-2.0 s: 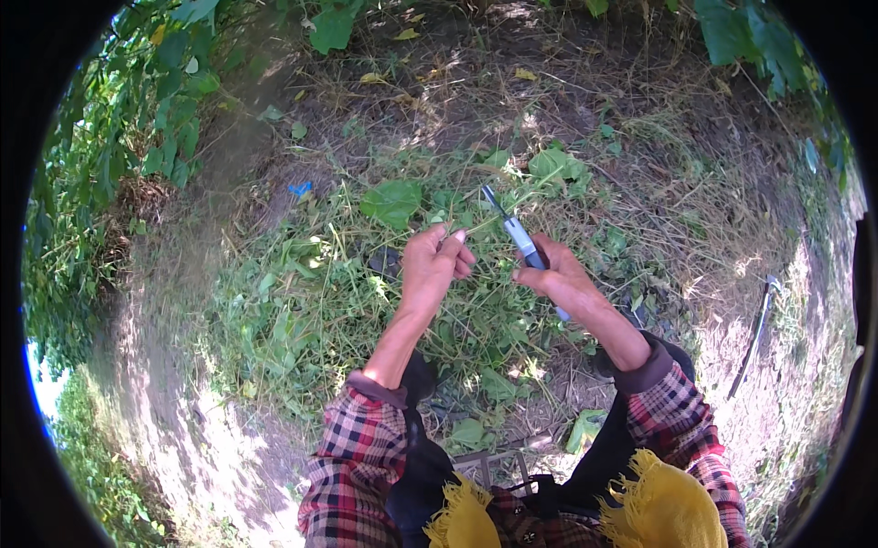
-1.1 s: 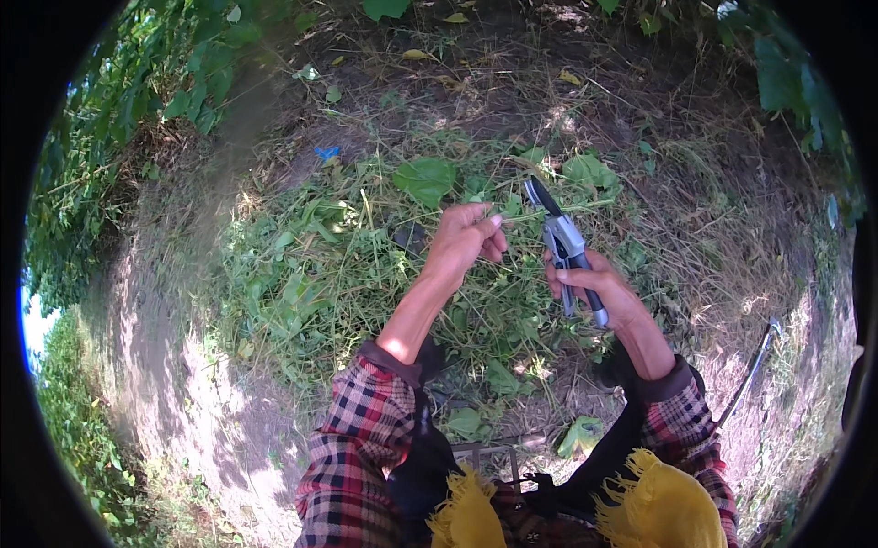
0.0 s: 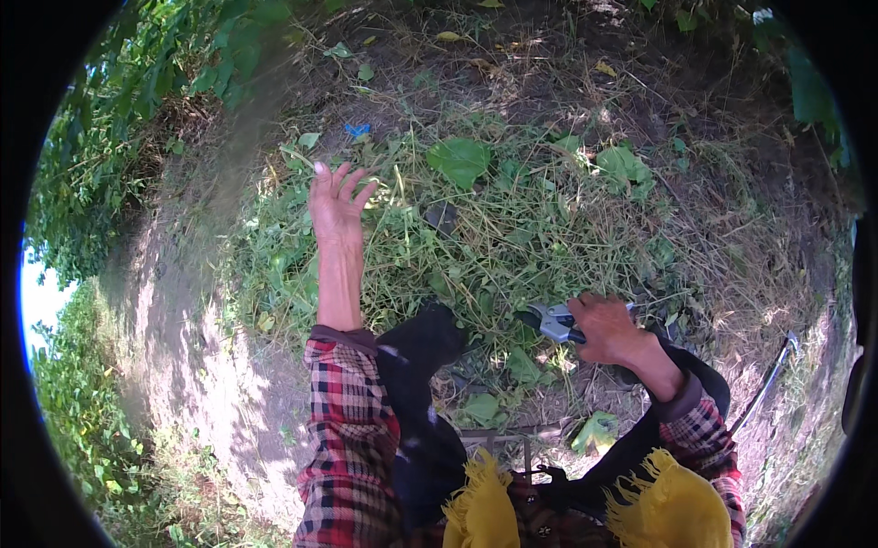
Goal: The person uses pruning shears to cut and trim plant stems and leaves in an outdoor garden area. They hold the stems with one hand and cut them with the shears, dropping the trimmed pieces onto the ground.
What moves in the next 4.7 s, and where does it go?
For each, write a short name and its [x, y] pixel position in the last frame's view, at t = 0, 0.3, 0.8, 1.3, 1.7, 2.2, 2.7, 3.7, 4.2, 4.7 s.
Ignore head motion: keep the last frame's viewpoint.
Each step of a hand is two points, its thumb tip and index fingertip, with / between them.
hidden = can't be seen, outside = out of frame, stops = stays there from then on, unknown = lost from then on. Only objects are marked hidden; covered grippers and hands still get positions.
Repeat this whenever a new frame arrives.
grey and black pruning shears: [562, 325] [556, 329] [547, 338] [555, 320] [558, 267] [593, 242] [594, 229] [625, 212] [634, 215] [598, 216]
long curved green stem: hidden hidden hidden [401, 199] [482, 147] [448, 122] [461, 114] [471, 130] [464, 109] [490, 124]
left hand: [331, 166]/[335, 166] [383, 192]/[380, 184] [400, 193]/[385, 178] [386, 165]/[386, 174] [391, 176]/[397, 170] [316, 173]/[331, 167] [312, 175]/[326, 168] [320, 178]/[332, 173] [319, 177]/[332, 173] [350, 172]/[365, 168]
right hand: [582, 341]/[579, 310] [574, 350]/[575, 319] [577, 353]/[573, 326] [578, 340]/[574, 309] [568, 307]/[576, 279] [581, 254]/[576, 259] [583, 240]/[575, 243] [610, 216]/[610, 222] [617, 224]/[618, 224] [584, 233]/[584, 228]

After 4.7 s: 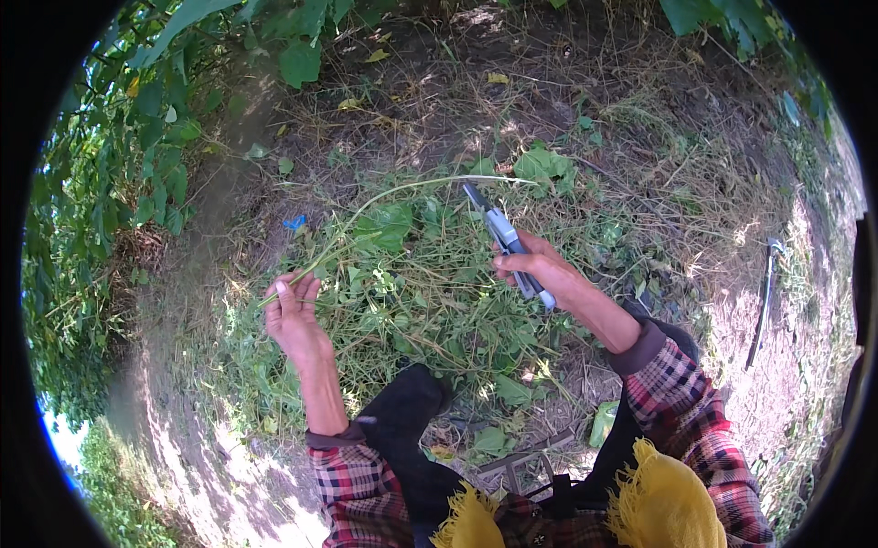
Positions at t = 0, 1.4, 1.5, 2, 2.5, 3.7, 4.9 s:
grey and black pruning shears: [506, 238] [535, 206] [544, 200] [575, 189] [592, 187] [537, 234] [530, 236]
long curved green stem: [380, 196] [462, 196] [469, 190] [498, 174] [490, 186] [469, 229] [454, 232]
left hand: [279, 283]/[290, 275] [378, 251]/[389, 244] [379, 245]/[391, 238] [406, 226]/[418, 217] [441, 208]/[455, 204] [449, 219]/[461, 216] [409, 234]/[410, 230]
right hand: [496, 261]/[499, 254] [523, 226]/[520, 221] [530, 221]/[526, 215] [558, 206]/[558, 200] [574, 210]/[579, 202] [534, 269]/[535, 251] [533, 272]/[534, 257]

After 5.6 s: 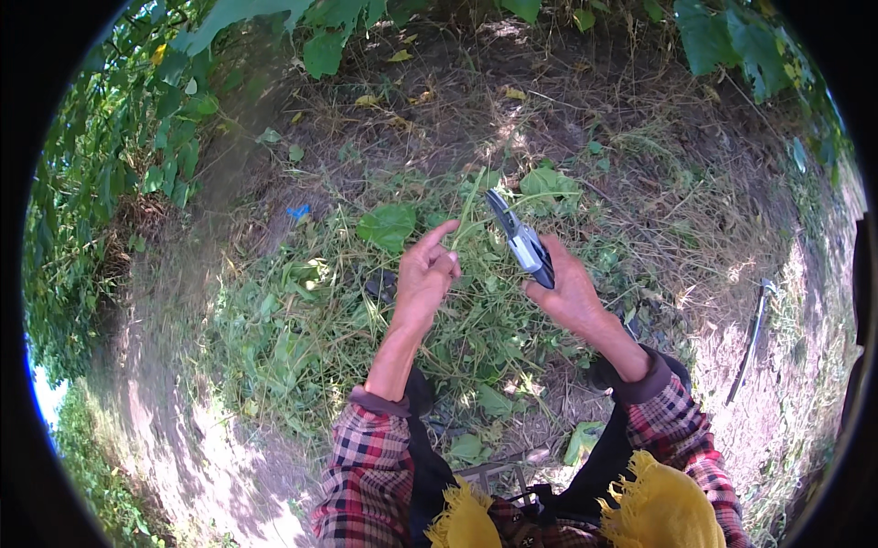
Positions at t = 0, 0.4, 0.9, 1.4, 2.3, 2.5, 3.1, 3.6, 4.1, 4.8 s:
grey and black pruning shears: [525, 248] [522, 253] [524, 267] [513, 263] [522, 263] [544, 246] [504, 277] [493, 278] [499, 270] [501, 272]
long curved green stem: [466, 210] [454, 197] [426, 194] [462, 205] [477, 232] [417, 190] [399, 185] [424, 193] [422, 194] [460, 200]
left hand: [454, 255]/[457, 225] [442, 254]/[452, 221] [420, 240]/[419, 211] [454, 255]/[456, 225] [453, 262]/[465, 232] [411, 238]/[412, 208] [400, 230]/[404, 213] [418, 239]/[426, 223] [419, 245]/[423, 225] [432, 245]/[438, 235]
right hand: [531, 284]/[539, 249] [533, 289]/[543, 250] [531, 303]/[535, 262] [526, 299]/[531, 253] [521, 296]/[522, 277] [531, 278]/[534, 263] [503, 311]/[504, 289] [490, 314]/[495, 292] [495, 304]/[496, 289] [497, 306]/[498, 283]

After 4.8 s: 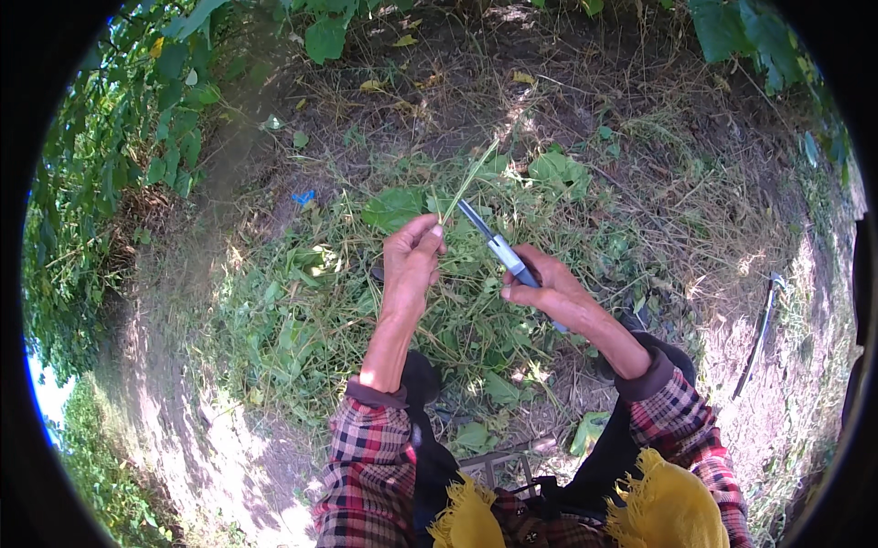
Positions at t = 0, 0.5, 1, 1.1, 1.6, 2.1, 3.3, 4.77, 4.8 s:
grey and black pruning shears: [509, 258] [518, 246] [530, 237] [537, 232] [527, 234] [567, 236] [496, 260] [515, 225] [524, 221]
long curved green stem: [466, 184] [470, 188] [500, 211] [501, 210] [490, 216] [413, 197] [457, 204] [240, 217] [226, 226]
left hand: [437, 230]/[444, 219] [438, 233]/[441, 219] [453, 248]/[459, 233] [449, 251]/[457, 239] [439, 250]/[448, 243] [400, 229]/[409, 219] [456, 216]/[473, 215] [267, 234]/[273, 215] [255, 244]/[260, 225]
right hand: [504, 294]/[506, 269] [513, 283]/[513, 257] [521, 268]/[527, 257] [525, 264]/[531, 254] [522, 267]/[523, 257] [549, 241]/[551, 249] [495, 300]/[499, 281] [495, 285]/[504, 265] [509, 276]/[516, 257]

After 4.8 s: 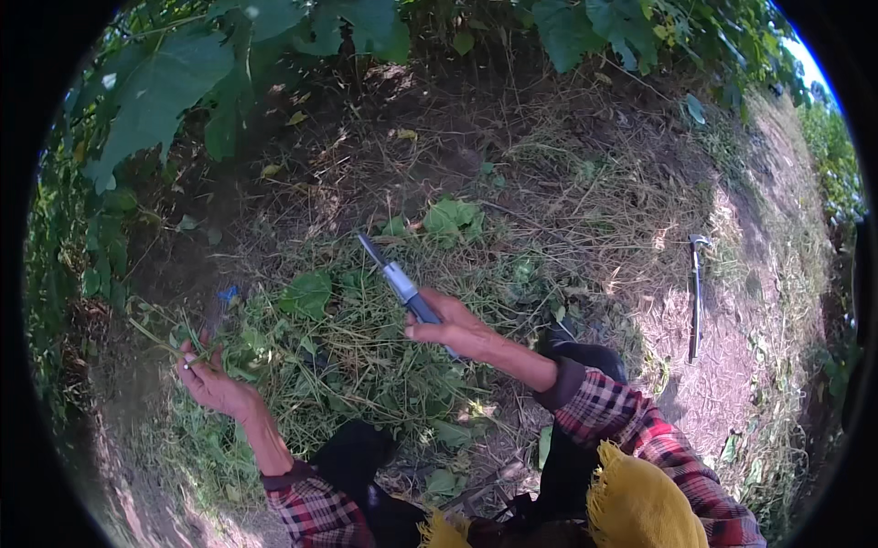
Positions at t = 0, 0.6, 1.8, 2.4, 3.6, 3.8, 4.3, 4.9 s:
grey and black pruning shears: [403, 286] [415, 297] [385, 327] [385, 325] [392, 315] [395, 308] [391, 322] [476, 233]
long curved green stem: [162, 344] [165, 379] [309, 298] [362, 295] [364, 299] [364, 298] [351, 315] hidden
left hand: [190, 357]/[189, 339] [184, 390]/[188, 380] [310, 336]/[312, 328] [354, 329]/[360, 322] [347, 328]/[351, 316] [343, 324]/[350, 312] [328, 326]/[338, 316] [235, 340]/[243, 328]
right hand: [402, 339]/[407, 320] [420, 324]/[412, 314] [397, 371]/[395, 347] [398, 369]/[402, 348] [404, 354]/[404, 340] [406, 349]/[401, 334] [401, 360]/[398, 347] [465, 254]/[467, 256]

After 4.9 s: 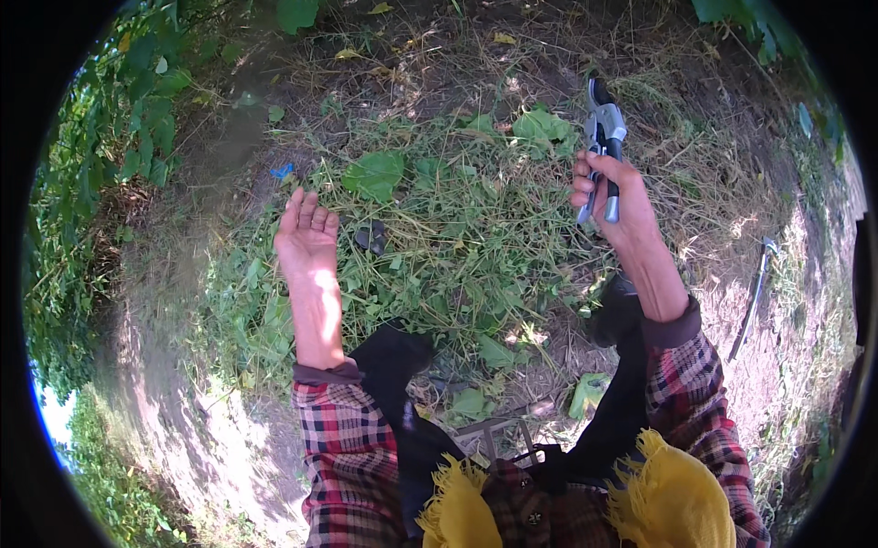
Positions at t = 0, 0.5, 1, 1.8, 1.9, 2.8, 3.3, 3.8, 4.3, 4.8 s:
grey and black pruning shears: [605, 137] [700, 167] [764, 203] [743, 195] [744, 197] [771, 212] [771, 211] [739, 197] [620, 161] [569, 162]
tangle of cut weeds and stems: [439, 249] [439, 249] [480, 239] [452, 224] [422, 202] [444, 189] stops
leafy vine stem: hidden hidden hidden hidden hidden hidden hidden [540, 226] [425, 99] [413, 147]
left hand: [288, 203]/[299, 191] [463, 249]/[472, 246] [514, 279]/[529, 262] [453, 258]/[459, 252] [413, 247]/[421, 242] [459, 252]/[465, 253] [576, 283]/[583, 258] [542, 248]/[543, 251] [385, 113]/[391, 107] [369, 168]/[375, 153]
right hand: [589, 155]/[587, 159] [699, 180]/[679, 177] [773, 221]/[745, 205] [758, 217]/[726, 204] [759, 219]/[726, 205] [781, 231]/[754, 214] [781, 231]/[756, 217] [737, 216]/[711, 206] [605, 197]/[605, 198] [553, 201]/[563, 192]

